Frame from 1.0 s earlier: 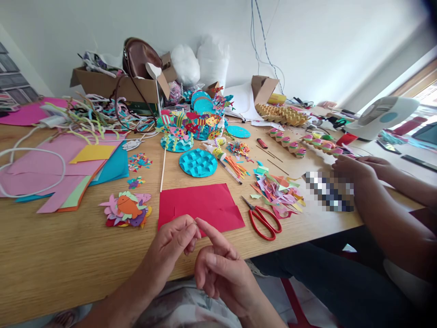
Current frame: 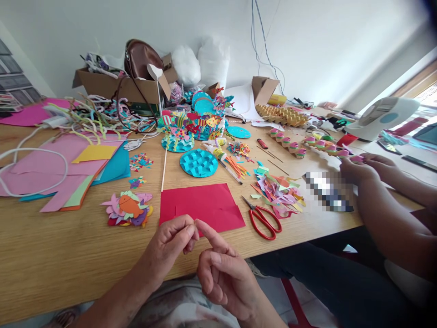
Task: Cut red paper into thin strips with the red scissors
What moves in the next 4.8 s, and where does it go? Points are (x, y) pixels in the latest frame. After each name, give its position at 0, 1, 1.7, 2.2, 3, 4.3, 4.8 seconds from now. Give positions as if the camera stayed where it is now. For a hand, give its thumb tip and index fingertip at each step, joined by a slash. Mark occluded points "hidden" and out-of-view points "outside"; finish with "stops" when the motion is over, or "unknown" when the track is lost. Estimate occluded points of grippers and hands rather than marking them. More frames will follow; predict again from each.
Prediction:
left hand: (193, 228)/(194, 244) (188, 231)/(187, 246) (194, 231)/(193, 245) (182, 231)/(184, 248) (190, 233)/(191, 238) (196, 244)/(197, 242) (192, 243)/(191, 254)
right hand: (209, 251)/(191, 222) (213, 251)/(195, 228) (211, 256)/(193, 230) (208, 272)/(188, 233) (225, 248)/(194, 230) (220, 264)/(195, 241) unknown

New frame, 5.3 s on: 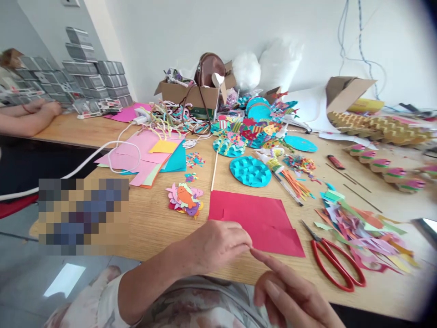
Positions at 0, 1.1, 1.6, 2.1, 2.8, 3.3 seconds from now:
red-handled scissors: (351, 257) (351, 257) (351, 257) (351, 257) (340, 254) (342, 307)
left hand: (248, 247)/(250, 254) (246, 238)/(240, 249) (243, 239)/(245, 250) (260, 275)/(261, 291) outside (339, 306)/(333, 296)

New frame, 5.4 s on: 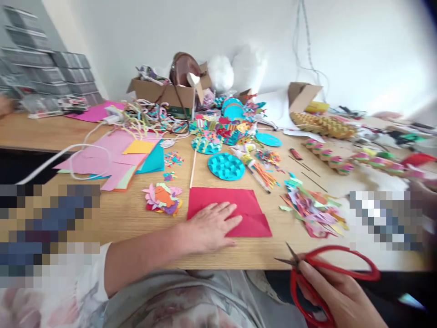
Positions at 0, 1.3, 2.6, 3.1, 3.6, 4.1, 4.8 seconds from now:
red-handled scissors: hidden (306, 267) (299, 272) (294, 272) (293, 273) (291, 273) (287, 269)
red paper sheet: (227, 211) (231, 222) stops
left hand: (238, 247)/(243, 220) (248, 263)/(270, 253) (255, 273)/(270, 254) (257, 274)/(272, 254) (259, 275)/(271, 253) (259, 277)/(272, 253) (245, 265)/(261, 250)

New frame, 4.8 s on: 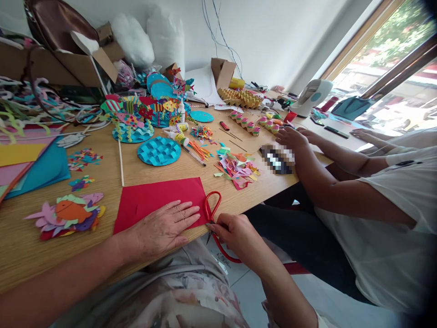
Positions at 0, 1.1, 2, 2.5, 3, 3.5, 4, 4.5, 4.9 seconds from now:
red-handled scissors: (216, 225) (214, 229) (213, 230) (211, 230) (209, 231) (207, 228) (204, 229) (201, 233) (202, 235)
red paper sheet: (163, 207) (164, 207) (168, 209) (169, 209) (170, 208) (171, 209) (171, 210) (173, 209) (174, 208)
left hand: (188, 239)/(200, 219) (193, 241)/(202, 218) (182, 237)/(195, 219) (184, 238)/(195, 218) (184, 237)/(195, 218) (171, 237)/(186, 223) (172, 238)/(187, 222) (177, 238)/(189, 222) (179, 238)/(190, 221)
right hand: (212, 225)/(222, 237) (211, 230)/(217, 243) (211, 231)/(218, 241) (209, 233)/(218, 242) (208, 235)/(217, 243) (206, 233)/(215, 241) (203, 235)/(213, 243) (200, 240)/(210, 247) (198, 242)/(207, 249)

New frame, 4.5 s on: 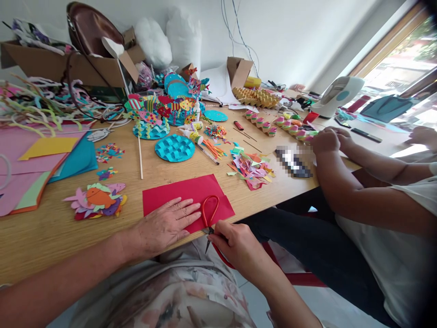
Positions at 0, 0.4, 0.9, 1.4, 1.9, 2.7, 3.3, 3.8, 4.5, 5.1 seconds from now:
red-handled scissors: (213, 229) (213, 230) (211, 230) (209, 232) (207, 232) (205, 233) (199, 232) (198, 234) (194, 235) (190, 240)
red paper sheet: (186, 203) (188, 203) (188, 204) (189, 203) (191, 203) (192, 204) stops
left hand: (189, 231)/(201, 217) (191, 231)/(202, 217) (178, 231)/(193, 220) unknown
right hand: (212, 236)/(221, 243) (210, 237)/(218, 245) (211, 237)/(218, 245) (209, 239)/(217, 247) (207, 241)/(216, 249) (201, 242)/(211, 249) (196, 243)/(205, 250) (194, 245)/(204, 252) (190, 246)/(196, 252) (185, 253)/(191, 258)

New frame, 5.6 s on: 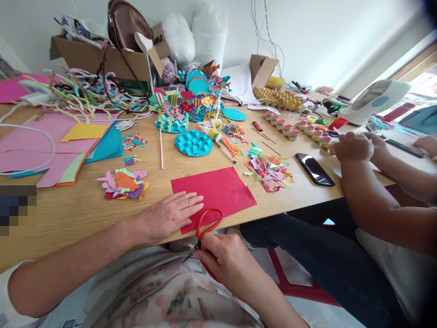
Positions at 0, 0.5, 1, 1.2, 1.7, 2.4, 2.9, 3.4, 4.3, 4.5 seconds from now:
red-handled scissors: (205, 241) (251, 230) (251, 212) (252, 210) (257, 202) (239, 191) (209, 177) (168, 184) (171, 195) (175, 201)
left hand: (188, 218)/(204, 209) (200, 223)/(206, 196) (210, 222)/(211, 197) (210, 219)/(211, 200) (210, 212)/(207, 196) (223, 205)/(221, 184) (196, 185)/(196, 172) (159, 165)/(166, 166) (186, 177)/(189, 181) (189, 180)/(192, 183)
right hand: (201, 251)/(207, 259) (246, 233)/(252, 247) (247, 214)/(244, 216) (247, 211)/(244, 213) (250, 204)/(247, 203) (233, 196)/(228, 194) (206, 185)/(198, 178) (213, 192)/(204, 188) (229, 179)/(222, 173) (220, 175)/(214, 170)

